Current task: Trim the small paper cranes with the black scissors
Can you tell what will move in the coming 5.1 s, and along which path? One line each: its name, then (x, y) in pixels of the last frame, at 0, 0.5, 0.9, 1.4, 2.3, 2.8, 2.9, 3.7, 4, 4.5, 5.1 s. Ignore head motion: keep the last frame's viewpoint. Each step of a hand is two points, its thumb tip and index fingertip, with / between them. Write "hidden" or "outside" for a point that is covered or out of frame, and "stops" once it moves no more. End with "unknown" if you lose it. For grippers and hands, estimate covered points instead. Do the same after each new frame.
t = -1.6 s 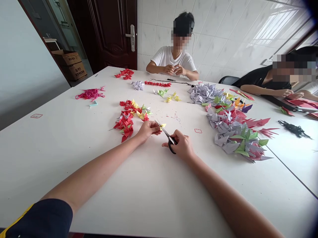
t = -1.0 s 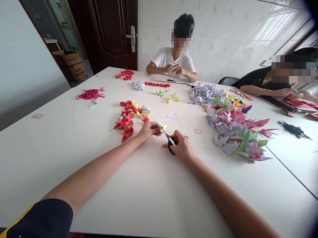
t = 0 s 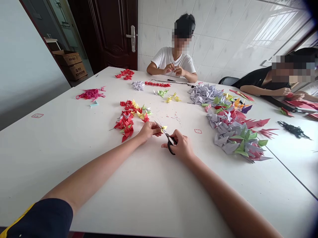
small yellow paper crane: (163, 128) (164, 129) (164, 128) (158, 122) (155, 119) stops
left hand: (165, 131)/(162, 131) (165, 131)/(163, 130) (165, 130)/(163, 130) (160, 123)/(158, 124) (156, 120)/(155, 120) stops

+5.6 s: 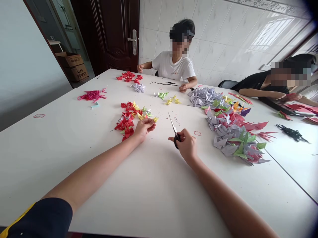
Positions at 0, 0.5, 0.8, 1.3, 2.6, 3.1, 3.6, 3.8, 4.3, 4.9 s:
black-handled scissors: (176, 134) (172, 137) (171, 139) (177, 135) (171, 139) (174, 139) (173, 137) (173, 137) (171, 139) (170, 140)
small yellow paper crane: (155, 120) (156, 120) (156, 120) (162, 117) hidden hidden hidden hidden hidden hidden
small yellow paper crane: hidden hidden hidden hidden (147, 120) (146, 117) (146, 117) (147, 118) (151, 117) (154, 129)
left hand: (157, 122)/(154, 123) (156, 122)/(153, 121) (155, 123)/(154, 120) (155, 120)/(153, 116) (155, 132)/(160, 131) (145, 119)/(147, 115) (144, 120)/(147, 118) (145, 119)/(148, 116) (151, 118)/(153, 114) (156, 130)/(158, 126)
right hand: (170, 138)/(179, 139) (165, 141)/(175, 139) (164, 145)/(173, 142) (170, 140)/(179, 138) (167, 144)/(174, 143) (170, 144)/(177, 143) (170, 141)/(177, 143) (169, 141)/(176, 142) (168, 143)/(173, 143) (168, 144)/(172, 143)

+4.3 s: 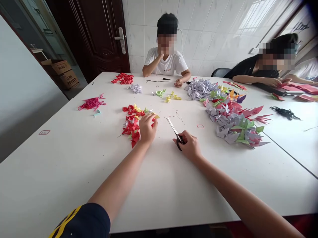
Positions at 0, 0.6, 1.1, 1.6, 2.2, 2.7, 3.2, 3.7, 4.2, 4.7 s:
black-handled scissors: (177, 136) (177, 137) (176, 137) (181, 138) (179, 140) stops
small yellow paper crane: (156, 118) (160, 129) (159, 130) (159, 132) (159, 130) (160, 132) (161, 135) (161, 137) (162, 138) (163, 131)
left hand: (155, 119)/(156, 115) (162, 129)/(164, 125) (161, 131)/(163, 128) (161, 132)/(159, 125) (166, 134)/(161, 125) (163, 129)/(162, 123) (161, 131)/(160, 122) (158, 132)/(160, 129) (161, 133)/(162, 132) (161, 128)/(157, 127)
right hand: (175, 140)/(180, 139) (175, 141)/(179, 139) (175, 142)/(179, 140) (178, 143)/(184, 140) (177, 145)/(182, 141) (177, 144)/(183, 141) (176, 146)/(182, 143) stops

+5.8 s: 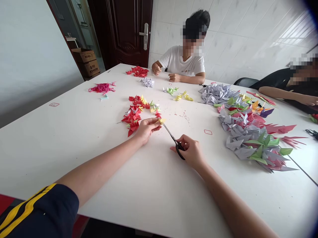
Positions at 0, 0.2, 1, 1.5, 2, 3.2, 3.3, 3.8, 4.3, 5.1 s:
small yellow paper crane: (161, 121) (162, 121) (165, 125) (166, 125) (168, 129) stops
left hand: (162, 124)/(162, 120) (162, 122)/(161, 120) (166, 125)/(164, 119) (166, 127)/(165, 121) (169, 130)/(168, 121) stops

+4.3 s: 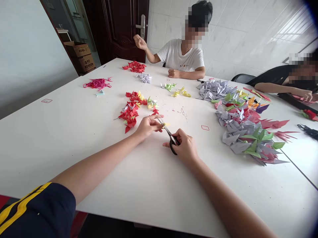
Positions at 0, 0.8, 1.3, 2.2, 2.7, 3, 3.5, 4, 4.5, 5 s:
small yellow paper crane: (165, 125) (166, 125) (158, 117) stops
left hand: (166, 126)/(164, 116) (167, 126)/(164, 116) (160, 118)/(156, 116) stops

